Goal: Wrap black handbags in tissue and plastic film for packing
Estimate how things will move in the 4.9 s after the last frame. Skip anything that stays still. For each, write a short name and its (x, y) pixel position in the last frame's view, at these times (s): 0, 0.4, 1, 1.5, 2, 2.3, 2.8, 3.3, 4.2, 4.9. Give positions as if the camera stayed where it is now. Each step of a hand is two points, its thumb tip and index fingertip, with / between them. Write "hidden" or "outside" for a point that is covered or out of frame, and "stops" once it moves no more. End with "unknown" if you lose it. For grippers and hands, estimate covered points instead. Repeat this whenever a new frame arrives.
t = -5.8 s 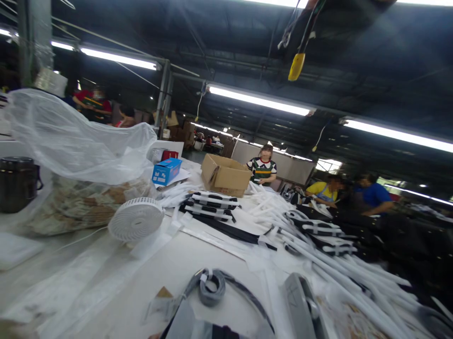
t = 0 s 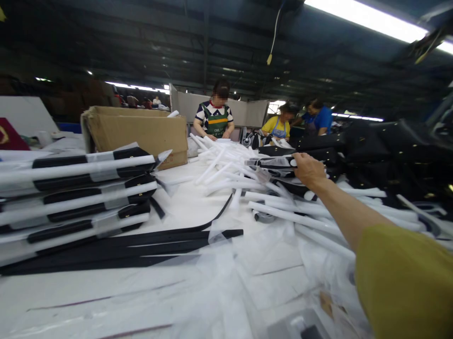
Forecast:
black handbag wrapped in tissue and film: (277, 164) (307, 136) hidden hidden hidden hidden hidden hidden hidden hidden
right hand: (295, 166)/(293, 159) (330, 139)/(331, 131) unknown

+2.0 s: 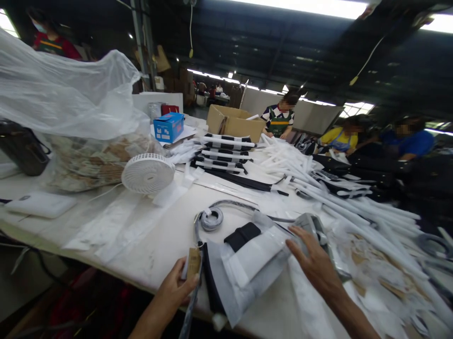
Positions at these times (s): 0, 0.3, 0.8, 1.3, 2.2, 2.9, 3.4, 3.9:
left hand: (200, 270)/(195, 260) (207, 267)/(197, 248) (214, 223)/(209, 201) (219, 262)/(224, 237) (266, 286)/(273, 267) (205, 241)/(213, 238) (209, 245)/(212, 238) (211, 251)/(211, 242)
right hand: (289, 240)/(288, 228) (287, 241)/(286, 234) (297, 250)/(289, 241) (280, 250)/(276, 237) (288, 259)/(281, 249) (279, 265)/(279, 253) (277, 265)/(278, 253) (236, 266)/(236, 250)

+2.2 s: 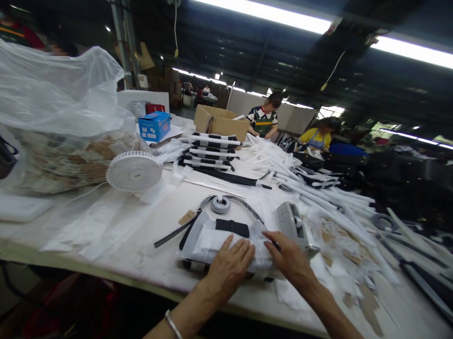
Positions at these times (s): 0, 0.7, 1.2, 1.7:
left hand: (250, 266)/(256, 248) (195, 232)/(202, 229) (198, 235)/(201, 230) (200, 241)/(200, 233)
right hand: (269, 241)/(263, 234) (261, 247)/(262, 238) (260, 248)/(261, 237) (223, 251)/(223, 237)

